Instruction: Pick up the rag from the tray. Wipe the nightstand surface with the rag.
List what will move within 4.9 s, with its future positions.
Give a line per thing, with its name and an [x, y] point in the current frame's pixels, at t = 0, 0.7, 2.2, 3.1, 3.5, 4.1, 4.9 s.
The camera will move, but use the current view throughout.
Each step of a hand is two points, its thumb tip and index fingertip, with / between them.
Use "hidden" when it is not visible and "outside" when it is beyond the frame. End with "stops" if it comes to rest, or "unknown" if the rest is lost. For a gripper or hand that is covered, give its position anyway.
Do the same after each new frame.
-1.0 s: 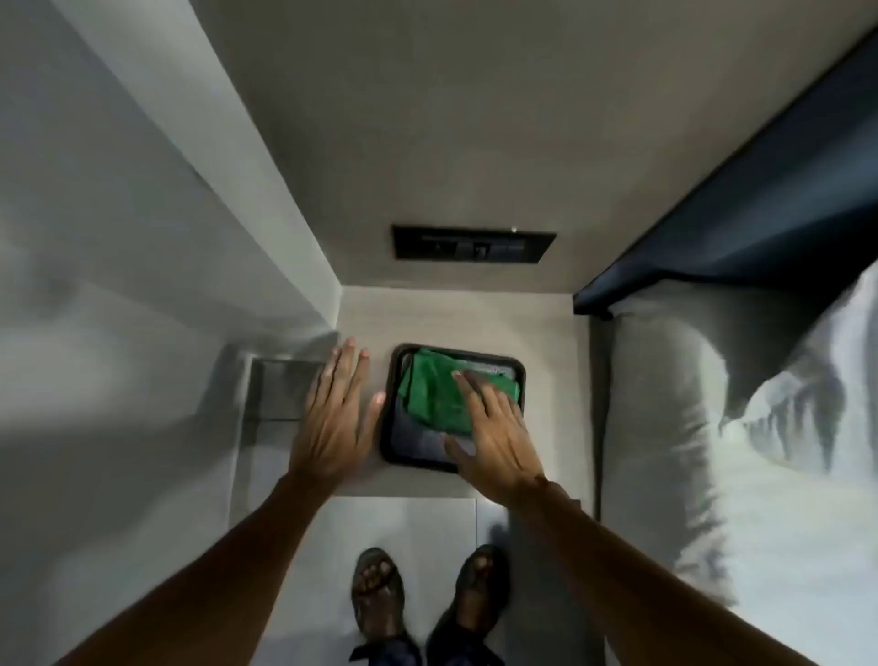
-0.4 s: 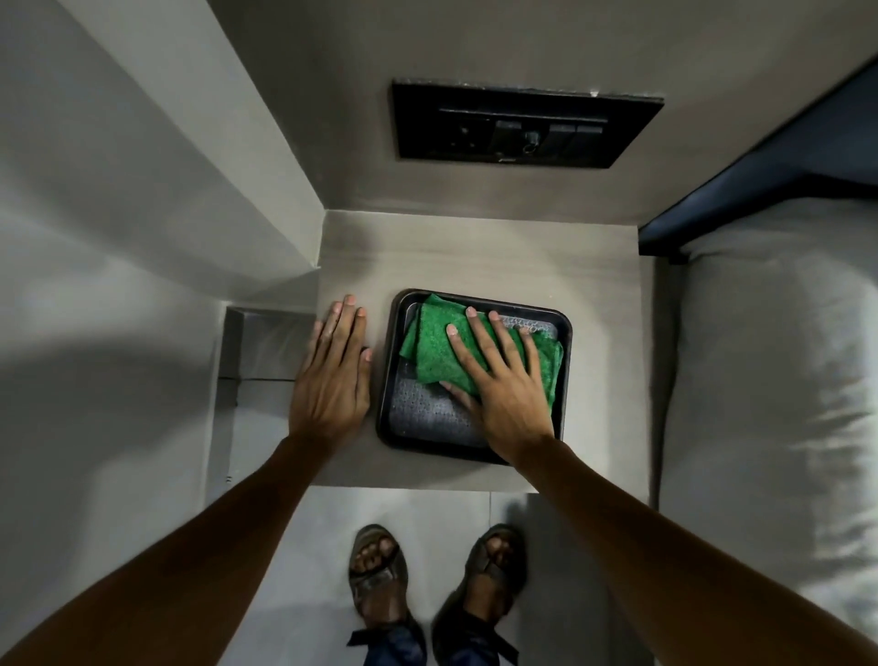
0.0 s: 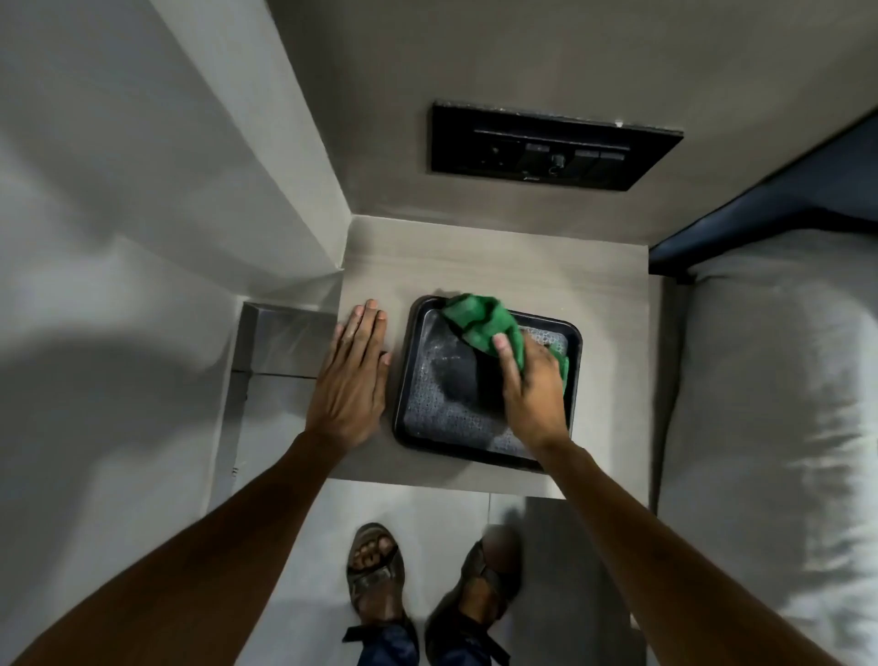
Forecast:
green rag: [501, 336] [225, 479] [251, 484] [260, 444] [246, 498] [240, 507] [249, 470]
left hand: [381, 353]/[374, 310] [205, 546]/[181, 513] [265, 574]/[233, 572] [263, 575]/[229, 575] stops
right hand: [502, 337]/[496, 331] [231, 457]/[211, 458] [248, 524]/[237, 509] [253, 476]/[247, 449] [251, 529]/[235, 510] [244, 541]/[229, 523] [249, 500]/[236, 480]

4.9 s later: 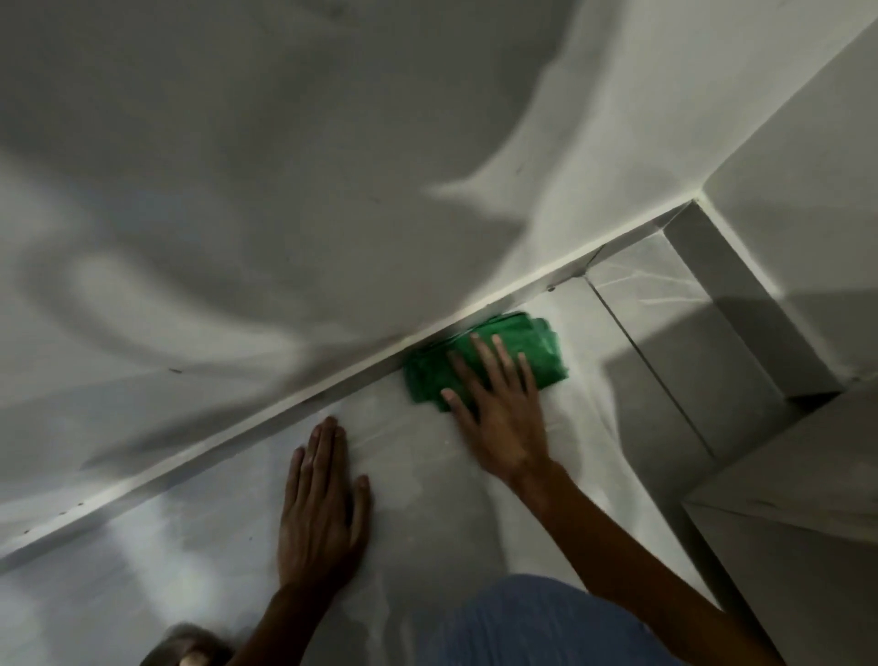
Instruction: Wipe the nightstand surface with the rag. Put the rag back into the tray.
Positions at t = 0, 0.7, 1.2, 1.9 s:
green rag: [486, 358] [492, 387] outside hidden
left hand: [360, 479]/[331, 427] [362, 466]/[339, 420] [668, 473]/[588, 331] outside
right hand: [449, 388]/[456, 350] [471, 403]/[466, 400] outside unknown

